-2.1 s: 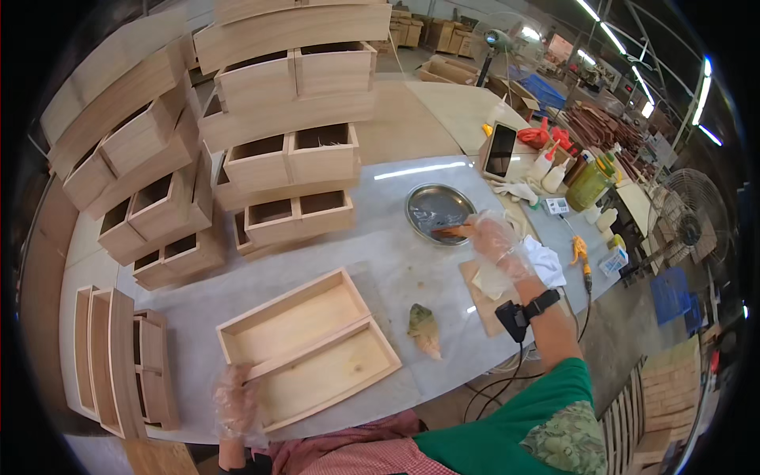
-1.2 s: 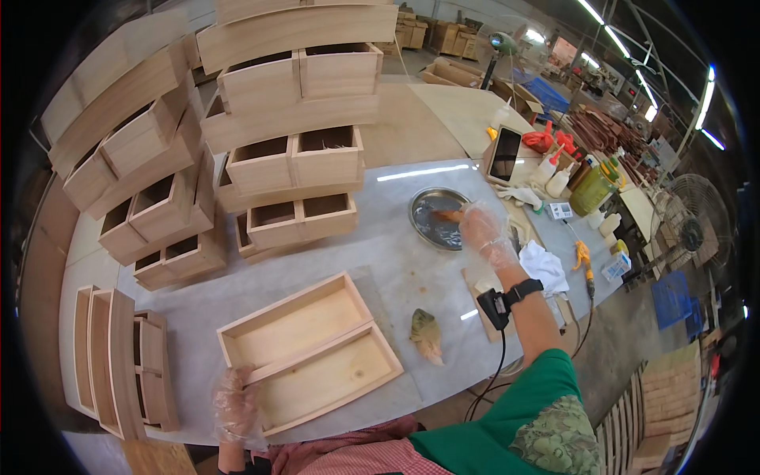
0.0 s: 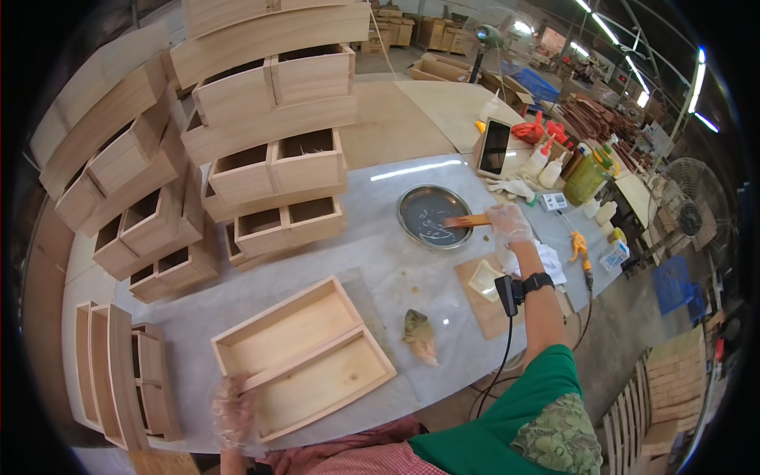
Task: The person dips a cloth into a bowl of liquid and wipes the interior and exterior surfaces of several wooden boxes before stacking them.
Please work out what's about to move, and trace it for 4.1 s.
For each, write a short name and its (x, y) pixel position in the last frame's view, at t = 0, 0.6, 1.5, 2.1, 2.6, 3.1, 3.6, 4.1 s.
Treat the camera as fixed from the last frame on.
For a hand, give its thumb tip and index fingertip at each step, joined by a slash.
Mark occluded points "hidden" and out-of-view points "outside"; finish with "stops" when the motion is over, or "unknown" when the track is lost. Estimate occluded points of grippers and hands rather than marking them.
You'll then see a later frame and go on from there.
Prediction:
wooden-handled brush: (467, 221) (454, 213) stops
small green-beige cloth: (419, 334) (419, 334) (439, 287) (443, 225) (446, 217) (396, 350) (345, 279) (341, 271)
left hand: (249, 394)/(245, 379) (250, 392)/(245, 377) (253, 388)/(249, 373) (256, 395)/(252, 381) (256, 390)/(250, 377) (255, 388)/(251, 375) (260, 390)/(255, 375) (264, 386)/(260, 371)
right hand: (490, 221)/(490, 217) (477, 236)/(480, 232) (438, 295)/(439, 281) (440, 225)/(443, 223) (443, 229)/(440, 217) (404, 362)/(393, 349) (352, 281)/(344, 269) (341, 271)/(346, 264)

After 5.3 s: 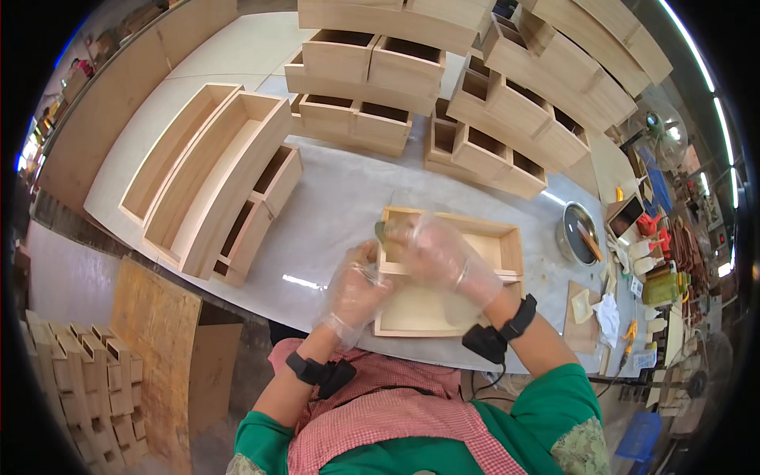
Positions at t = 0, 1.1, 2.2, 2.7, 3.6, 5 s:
small green-beige cloth: (386, 232) (459, 264) (368, 319) (501, 328) (464, 265) (569, 242)
left hand: (399, 279)/(374, 249) (391, 274)/(368, 246) (390, 328)/(381, 285) (382, 332)/(387, 288) (377, 332)/(386, 300) (377, 335)/(365, 293)
right hand: (393, 243)/(386, 233) (469, 280)/(462, 268) (392, 333)/(376, 320) (500, 343)/(493, 326) (480, 276)/(481, 271) (573, 243)/(573, 243)

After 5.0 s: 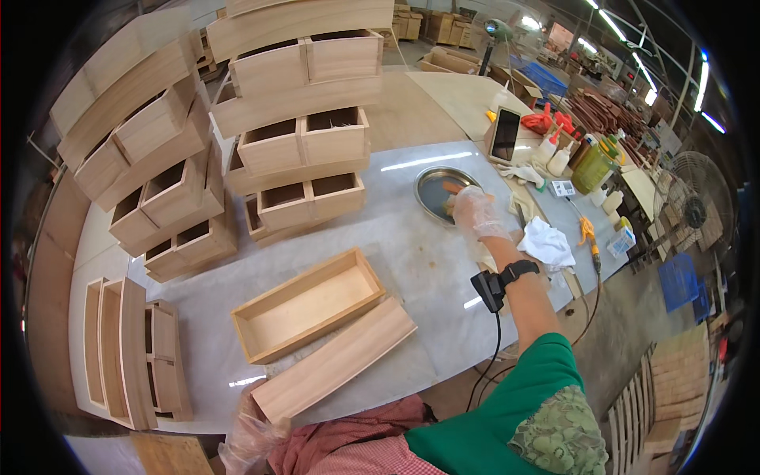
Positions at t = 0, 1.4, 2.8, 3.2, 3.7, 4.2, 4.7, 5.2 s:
small green-beige cloth: (452, 205) (406, 292) (267, 400) (262, 408) (351, 356) (451, 277) (285, 419) (268, 357)
long open wooden box: (336, 361) (336, 364) (342, 356) (339, 359) (338, 366) (342, 364) (340, 357) (310, 419)
left hand: (286, 414)/(265, 383) (323, 407)/(295, 372) (326, 409)/(308, 378) (320, 402)/(300, 377) (328, 406)/(305, 375) (327, 406)/(303, 373) (313, 405)/(287, 380) (312, 426)/(246, 355)
right hand: (457, 204)/(458, 203) (371, 319)/(376, 314) (295, 410)/(286, 398) (299, 419)/(272, 410) (377, 370)/(356, 355) (456, 293)/(452, 278) (310, 422)/(292, 413) (334, 387)/(302, 366)

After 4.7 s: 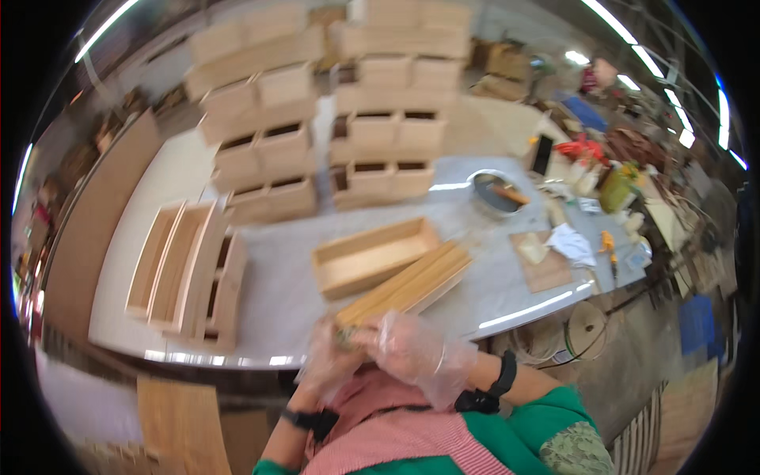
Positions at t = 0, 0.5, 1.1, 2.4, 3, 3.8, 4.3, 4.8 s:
small green-beige cloth: (347, 338) (378, 241) (441, 206) (405, 258) (469, 220) (440, 276) (458, 274) (378, 301)
long open wooden box: (406, 289) (396, 281) (424, 249) (425, 241) (425, 246) (435, 237) (412, 298) (392, 304)
left hand: (365, 344)/(345, 319) (391, 317)/(351, 248) (424, 301)/(405, 263) (422, 307)/(406, 263) (422, 303)/(406, 266) (427, 295)/(403, 261) (428, 312)/(406, 273) (364, 358)/(340, 325)
right hand: (370, 344)/(355, 333) (419, 276)/(400, 255) (440, 232)/(429, 220) (439, 274)/(430, 261) (480, 244)/(472, 230) (462, 292)/(449, 273) (464, 281)/(462, 276) (403, 312)/(399, 303)

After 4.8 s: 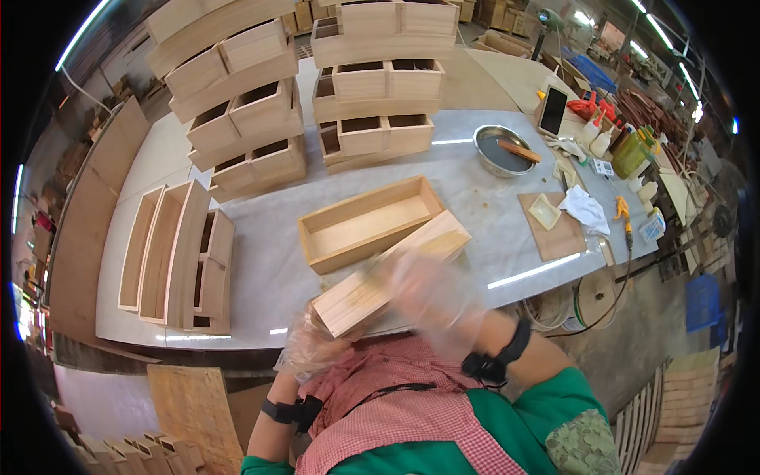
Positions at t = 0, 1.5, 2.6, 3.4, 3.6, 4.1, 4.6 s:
small green-beige cloth: (374, 273) (467, 223) (337, 323) (359, 315) (439, 253) (440, 206) (371, 237)
long open wooden box: (391, 274) (399, 270) (401, 266) (402, 268) (402, 269) (368, 261) (410, 201)
left hand: (361, 335)/(335, 299) (366, 325)/(344, 295) (368, 322)/(357, 304) (366, 327)/(347, 298) (365, 329)/(340, 299) (354, 323)/(313, 246) (416, 272)/(391, 222)
right hand: (401, 285)/(397, 275) (461, 237)/(458, 228) (365, 330)/(340, 320) (401, 326)/(378, 311) (444, 270)/(436, 253) (456, 240)/(450, 209) (424, 239)/(399, 225)

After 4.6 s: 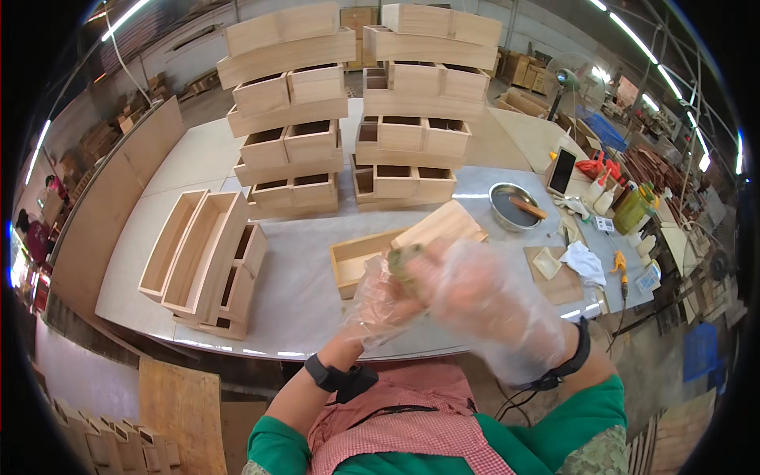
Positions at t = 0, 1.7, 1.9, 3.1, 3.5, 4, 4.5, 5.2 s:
small green-beige cloth: (405, 264) (475, 185) (461, 188) (473, 207) (486, 227) (439, 263) (473, 227) (473, 323)
long open wooden box: (435, 241) (450, 237) (444, 237) (448, 242) (448, 239) (449, 235) (443, 238) (370, 315)
left hand: (434, 301)/(417, 257) (449, 284)/(421, 245) (450, 282)/(425, 245) (446, 288)/(421, 246) (447, 288)/(425, 244) (450, 287)/(427, 244) (447, 285)/(420, 242) (348, 331)/(336, 319)
right hand: (447, 269)/(429, 256) (482, 201)/(473, 191) (478, 198)/(466, 193) (477, 227)/(468, 211) (483, 248)/(476, 238) (470, 276)/(459, 262) (501, 241)/(491, 229) (475, 331)/(469, 325)

